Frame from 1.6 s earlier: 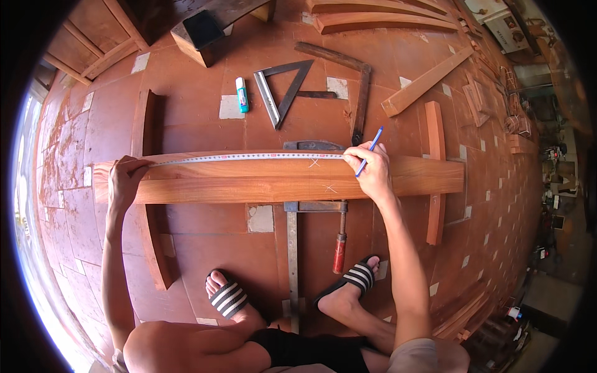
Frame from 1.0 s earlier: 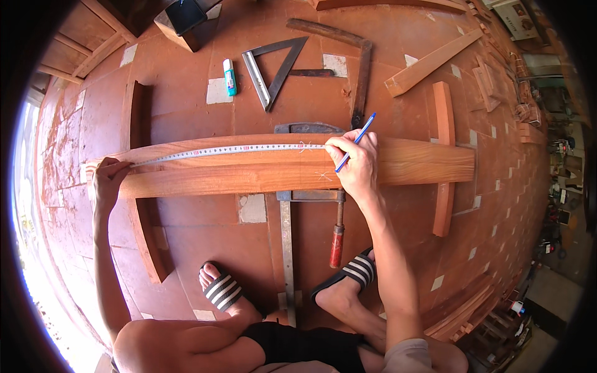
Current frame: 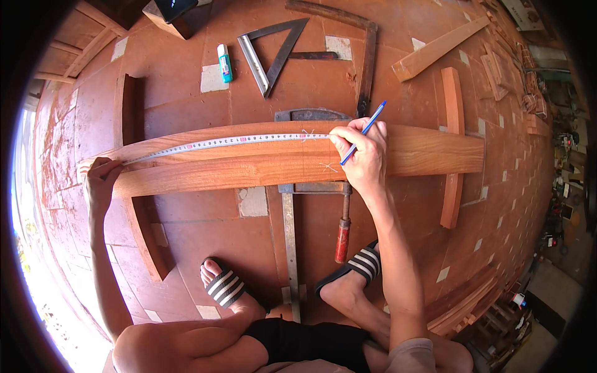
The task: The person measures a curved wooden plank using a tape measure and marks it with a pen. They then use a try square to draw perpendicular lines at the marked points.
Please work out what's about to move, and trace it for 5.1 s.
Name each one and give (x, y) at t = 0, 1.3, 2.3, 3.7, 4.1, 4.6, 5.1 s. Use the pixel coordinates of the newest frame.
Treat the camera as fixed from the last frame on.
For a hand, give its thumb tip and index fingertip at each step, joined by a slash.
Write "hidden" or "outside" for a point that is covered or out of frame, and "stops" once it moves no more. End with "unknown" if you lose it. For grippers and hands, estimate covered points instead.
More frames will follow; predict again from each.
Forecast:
tape measure: (225, 141) (212, 144) (227, 142) (164, 144) (158, 148) stops
blue pen: (364, 133) (376, 135) (366, 138) (265, 130) (240, 133) stops
left hand: (117, 168)/(118, 162) (129, 167)/(128, 159) (118, 169)/(118, 162) (113, 160)/(113, 152) stops
right hand: (333, 137)/(335, 133) (348, 137)/(350, 131) (335, 139)/(337, 133) (239, 137)/(240, 132) (216, 140)/(216, 136) stops

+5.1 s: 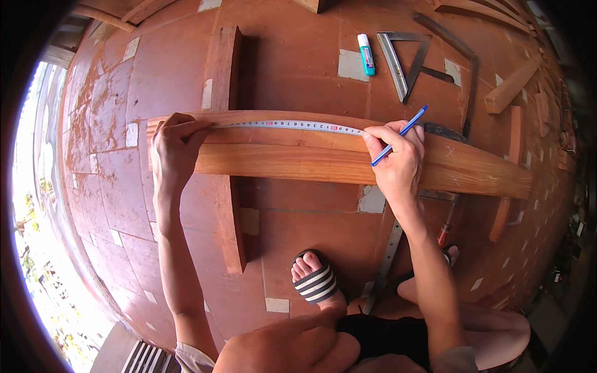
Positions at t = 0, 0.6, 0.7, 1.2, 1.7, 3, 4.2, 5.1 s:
tape measure: (285, 123) (285, 127) (272, 125) (243, 116) (242, 120) (232, 121) (501, 91) (496, 174)
blue pen: (399, 136) (400, 134) (394, 132) (378, 123) (378, 126) (389, 131) (570, 145) (529, 184)
left hand: (202, 129)/(204, 120) (200, 131)/(202, 120) (186, 129)/(187, 121) (147, 127)/(149, 122) (146, 131)/(149, 127) (155, 131)/(155, 124) (315, 34)/(312, 33) (446, 162)/(443, 158)
right hand: (368, 135)/(370, 130) (367, 134)/(370, 129) (361, 131)/(364, 126) (345, 122)/(348, 117) (343, 126)/(347, 121) (358, 130)/(360, 123) (554, 139)/(553, 137) (519, 181)/(520, 180)

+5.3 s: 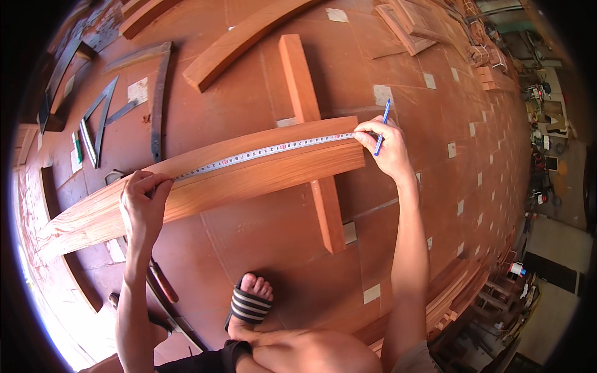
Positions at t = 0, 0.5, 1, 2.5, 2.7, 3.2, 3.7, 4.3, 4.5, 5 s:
tape measure: (263, 152) (273, 146) (273, 146) (267, 148) (266, 150) (230, 159) (251, 154) (256, 156) (256, 155) (235, 159)
left hand: (164, 183)/(162, 180) (167, 181)/(166, 178) (164, 182)/(162, 180) (185, 176)/(183, 169) (184, 178)/(181, 170) (130, 201)/(127, 194) (117, 204)/(116, 198) (106, 210)/(106, 207) (107, 208)/(107, 206) (128, 204)/(126, 199)
right hand: (352, 134)/(356, 132) (349, 131)/(352, 125) (349, 131)/(352, 126) (362, 131)/(366, 126) (362, 131)/(367, 126) (362, 131)/(367, 124) (352, 133)/(358, 126) (350, 132)/(354, 128) (350, 134)/(355, 130) (361, 132)/(366, 127)

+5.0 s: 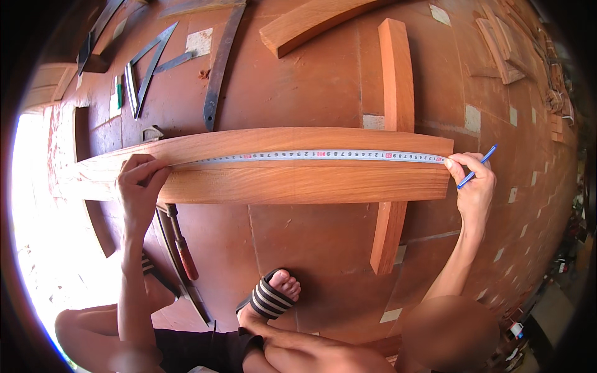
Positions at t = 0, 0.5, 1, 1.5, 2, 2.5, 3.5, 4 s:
tape measure: (306, 154) (299, 154) (297, 157) (284, 143) (197, 150) (195, 150) (183, 152) (184, 153)
blue pen: (477, 167) (479, 167) (480, 167) (478, 164) (334, 143) (329, 144) (341, 143) (348, 149)
left hand: (163, 170)/(162, 164) (168, 172)/(167, 163) (169, 173)/(169, 165) (157, 166)/(157, 158) (121, 168)/(122, 162) (118, 168)/(120, 164) (125, 168)/(125, 161) (126, 168)/(127, 162)
right hand: (447, 161)/(453, 156) (449, 161)/(455, 156) (451, 161)/(456, 156) (441, 154)/(447, 150) (292, 145)/(301, 139) (288, 148)/(295, 145) (305, 145)/(311, 138) (313, 148)/(322, 142)

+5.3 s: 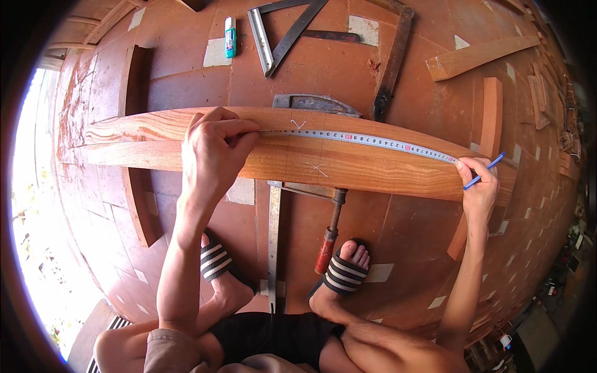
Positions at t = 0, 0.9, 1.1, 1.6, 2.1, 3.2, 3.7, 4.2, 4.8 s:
tape measure: (358, 138) (261, 119) (255, 124) (255, 124) (254, 124) (289, 129) (312, 129) stops
blue pen: (484, 172) (408, 134) (384, 137) stops
left hand: (249, 136)/(250, 125) (161, 125)/(162, 116) (167, 132)/(168, 122) (167, 133)/(168, 123) (167, 134)/(169, 125) (234, 134)/(235, 120) (272, 129)/(274, 120) stops
right hand: (460, 162)/(464, 159) (371, 131)/(375, 127) (348, 133)/(352, 131) (343, 137)/(349, 133) stops

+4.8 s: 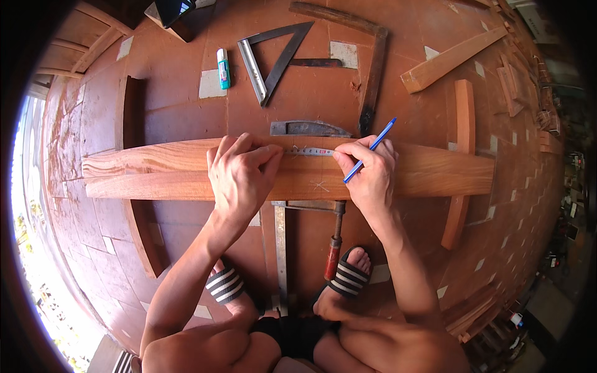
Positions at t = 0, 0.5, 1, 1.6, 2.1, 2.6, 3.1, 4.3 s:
tape measure: (309, 151) (301, 154) (187, 178) (191, 173) (170, 175) (169, 169) stops
blue pen: (369, 150) (369, 151) (323, 163) (194, 155) (177, 157) (177, 152) stops
flat dark metal marking blade: (316, 62) (316, 62) (316, 62) (315, 64) (345, 61) (371, 117) hidden (391, 171)
left hand: (274, 154)/(274, 149) (261, 161)/(262, 149) (200, 166)/(198, 163) (197, 167)/(190, 144) (177, 170)/(171, 145) (175, 166)/(171, 144) stops
right hand: (336, 155)/(340, 151) (335, 157)/(340, 152) (304, 168)/(312, 135) (319, 64)/(318, 55) (364, 69)/(367, 67) (383, 105)/(368, 109) (336, 138)/(329, 130) (337, 153)/(330, 146)

